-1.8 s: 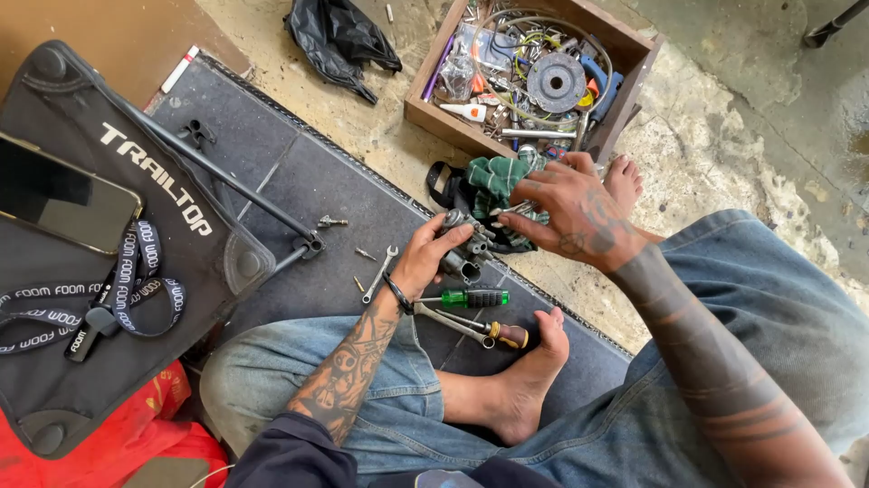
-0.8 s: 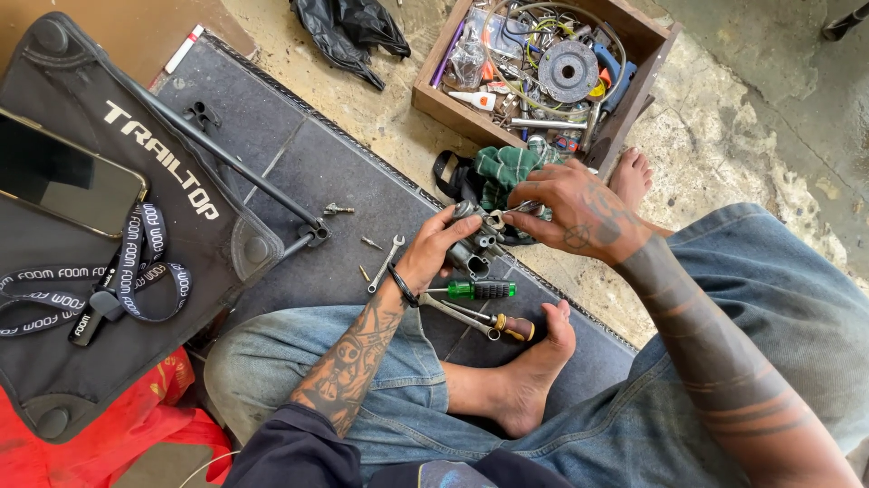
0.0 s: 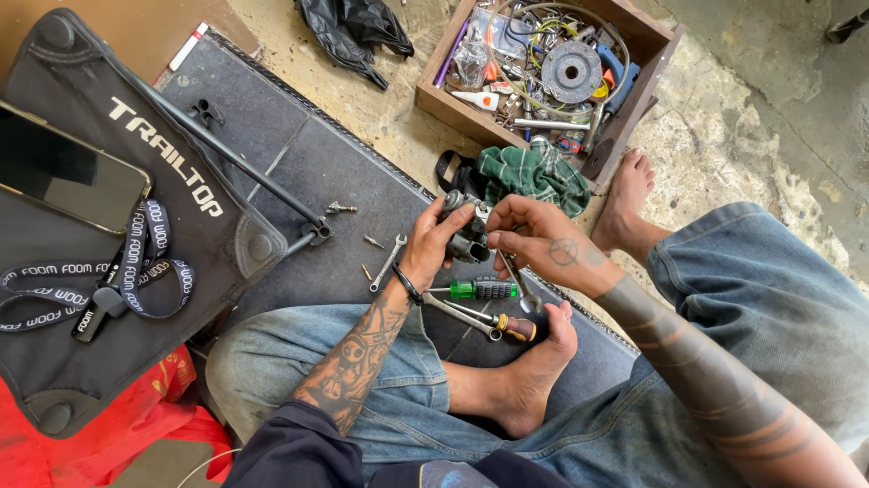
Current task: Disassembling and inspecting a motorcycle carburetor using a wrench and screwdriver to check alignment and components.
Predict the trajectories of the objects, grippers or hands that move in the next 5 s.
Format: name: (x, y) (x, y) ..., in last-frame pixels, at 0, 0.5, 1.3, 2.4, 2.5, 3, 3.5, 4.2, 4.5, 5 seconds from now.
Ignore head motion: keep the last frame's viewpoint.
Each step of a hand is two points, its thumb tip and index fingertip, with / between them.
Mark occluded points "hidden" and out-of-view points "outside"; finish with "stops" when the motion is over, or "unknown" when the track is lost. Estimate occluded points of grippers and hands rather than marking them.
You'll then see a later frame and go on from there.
grey metal carburetor: (467, 230) (462, 224) (465, 215) (478, 237) (477, 237) (473, 240) (472, 240) (477, 240) (473, 245) (475, 247)
large silver combination wrench: (506, 262) (473, 262) (450, 263) (503, 166) (489, 183) (472, 212) (470, 209) (482, 202) (483, 226) (482, 229)
right hand: (495, 237)/(490, 231) (485, 260)/(469, 234) (464, 263)/(466, 242) (502, 207)/(488, 187) (491, 226)/(486, 203) (480, 214)/(486, 203) (477, 212)/(496, 209) (478, 207)/(507, 214) (490, 218)/(491, 209) (496, 222)/(497, 208)

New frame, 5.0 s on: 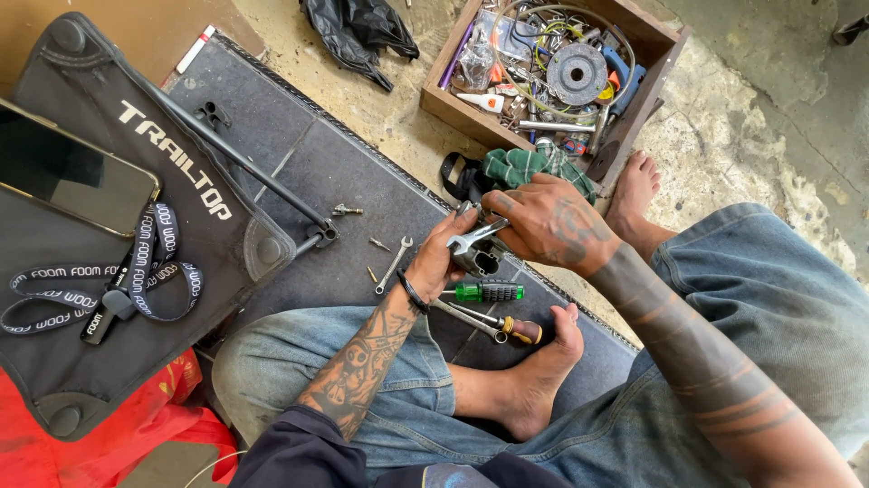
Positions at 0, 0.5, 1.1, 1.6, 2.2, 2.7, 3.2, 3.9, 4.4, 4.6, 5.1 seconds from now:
large silver combination wrench: (485, 232) (480, 225) (480, 201) (477, 222) (474, 216) (476, 206) (479, 214) (473, 220) (472, 209) (474, 200) (490, 186)
right hand: (499, 224)/(500, 211) (486, 228)/(504, 215) (491, 208)/(500, 210) (500, 224)/(494, 205) (486, 221)/(493, 201) (485, 213)/(508, 219) (493, 218)/(486, 205) (488, 223)/(493, 209) (485, 217)/(500, 212) (484, 215)/(504, 223) (501, 195)/(499, 195)

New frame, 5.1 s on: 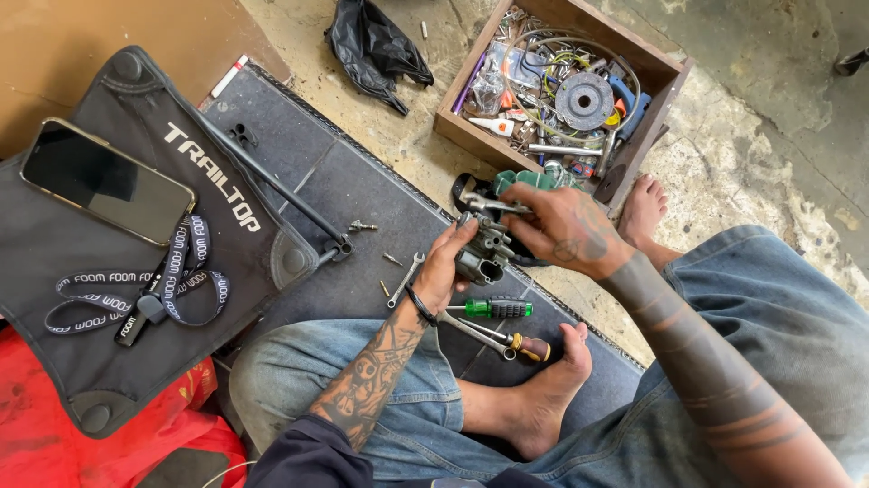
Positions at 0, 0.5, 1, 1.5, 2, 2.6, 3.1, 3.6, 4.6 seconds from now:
grey metal carburetor: (483, 253) (483, 259) (483, 258) (484, 255) (496, 275) (496, 283) (494, 274) (490, 267) (479, 246)
large silver combination wrench: (500, 205) (480, 235) (487, 219) (539, 153) (528, 170) (509, 196) (529, 186) (536, 186) (536, 199)
left hand: (472, 220)/(481, 231) (472, 232)/(479, 228) (482, 226)/(481, 234) (476, 223)/(487, 232) (490, 239)/(501, 248) (502, 252)/(511, 261) (489, 239)/(501, 245) (484, 233)/(498, 238) (463, 215)/(477, 224)
right hand: (510, 213)/(508, 213) (503, 231)/(501, 225) (501, 232)/(512, 235) (542, 160)/(523, 161) (527, 173)/(519, 164) (508, 198)/(502, 193) (526, 187)/(536, 182) (534, 186)/(542, 182) (535, 194)/(535, 201)

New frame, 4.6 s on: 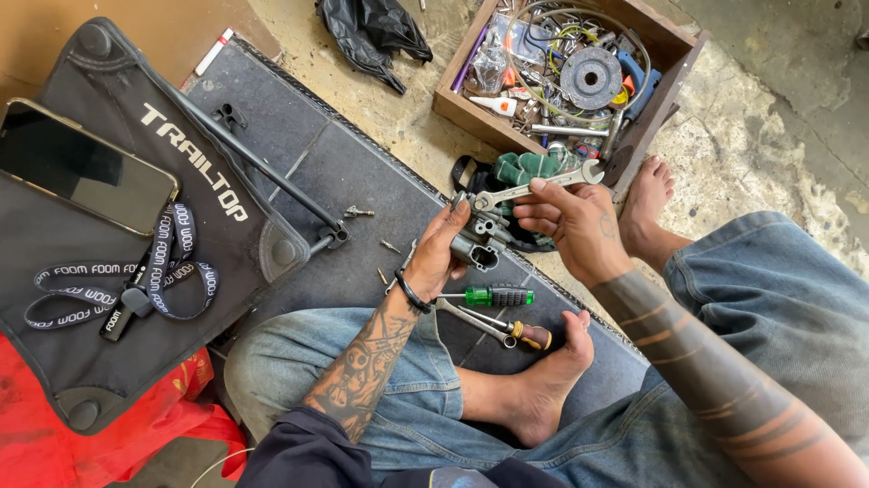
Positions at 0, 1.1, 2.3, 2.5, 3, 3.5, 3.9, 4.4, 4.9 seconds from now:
grey metal carburetor: (479, 236) (494, 263) (493, 263) (488, 257) (487, 256) (486, 251) (480, 239) (476, 236) (468, 225)
large silver combination wrench: (539, 187) (530, 172) (530, 173) (532, 174) (535, 175) (538, 177) (534, 178) (531, 185) (514, 192)
left hand: (462, 203)/(477, 213) (487, 226)/(498, 235) (489, 225)/(500, 234) (483, 218)/(498, 227) (481, 216)/(496, 223) (478, 214)/(494, 221) (462, 203)/(481, 212) (457, 196)/(480, 209) (445, 192)/(463, 202)
right hand: (538, 182)/(538, 189) (530, 169)/(527, 167) (528, 168)/(525, 165) (535, 169)/(532, 167) (537, 172)/(539, 170) (543, 173)/(543, 164) (549, 168)/(544, 164) (557, 174)/(563, 165) (530, 200)/(528, 186)

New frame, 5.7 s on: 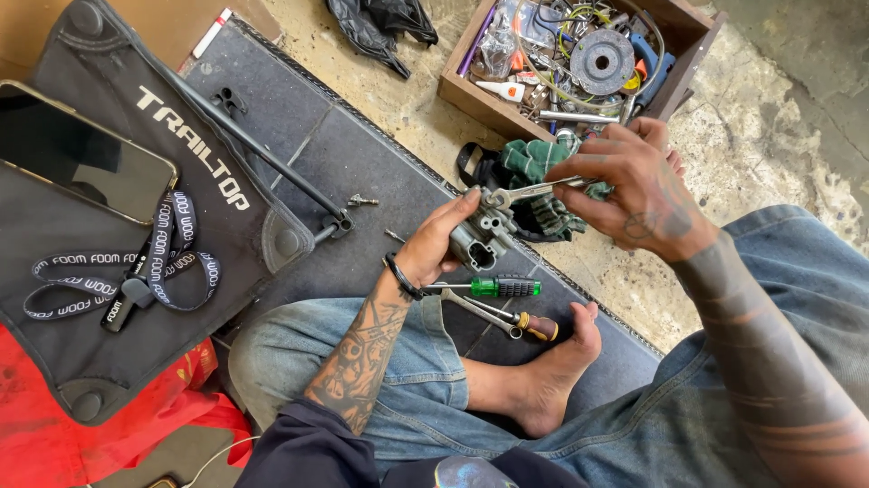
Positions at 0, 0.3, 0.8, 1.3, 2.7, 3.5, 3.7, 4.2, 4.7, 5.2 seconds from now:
large silver combination wrench: (540, 188) (548, 199) (545, 202) (532, 192) (545, 187) (544, 203) (541, 203) (535, 201) (528, 193) (519, 191)
left hand: (472, 191)/(487, 204) (484, 207)/(501, 228) (484, 209)/(500, 222) (472, 192)/(486, 200) (471, 192)/(486, 207) (483, 209)/(499, 231) (481, 208)/(502, 223) (477, 203)/(497, 215) (470, 192)/(484, 204) (464, 184)/(478, 198)
right hand: (559, 186)/(549, 180) (565, 203)/(558, 201) (553, 206)/(551, 193) (541, 196)/(536, 186) (552, 189)/(548, 179) (552, 209)/(547, 196) (554, 208)/(544, 197) (549, 205)/(546, 193) (540, 194)/(530, 184) (530, 194)/(520, 182)

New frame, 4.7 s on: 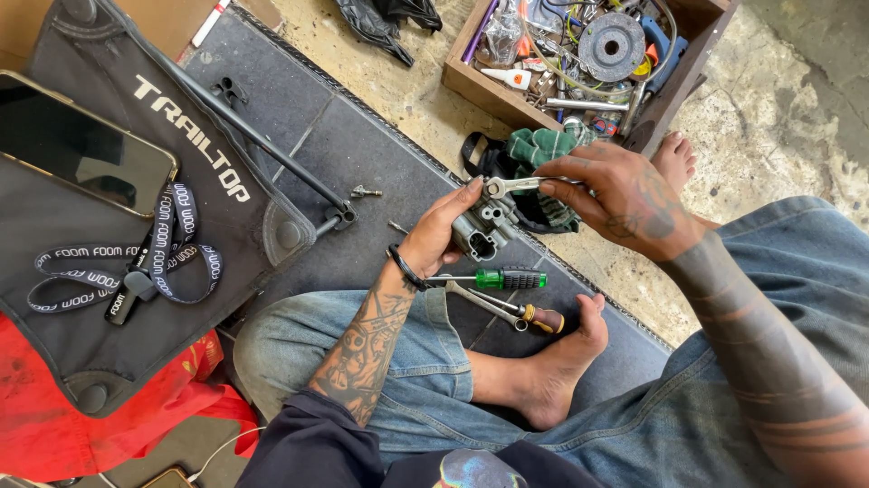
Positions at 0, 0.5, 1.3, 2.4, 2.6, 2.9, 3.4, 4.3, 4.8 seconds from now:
large silver combination wrench: (534, 183) (525, 181) (515, 183) (548, 189) (545, 188) (537, 186) (528, 182) (516, 181) (516, 183)
left hand: (475, 182)/(489, 194) (468, 175)/(482, 189) (460, 171)/(475, 185) (487, 194)/(501, 207) (486, 194)/(500, 207) (480, 189)/(495, 199) (471, 179)/(487, 191) (460, 177)/(478, 192) (460, 176)/(478, 186)
right hand: (546, 184)/(536, 174) (536, 184)/(526, 172) (520, 191)/(517, 176) (554, 190)/(546, 178) (552, 188)/(541, 175) (547, 186)/(537, 176) (539, 180)/(526, 170) (527, 185)/(521, 174) (525, 187)/(521, 176)

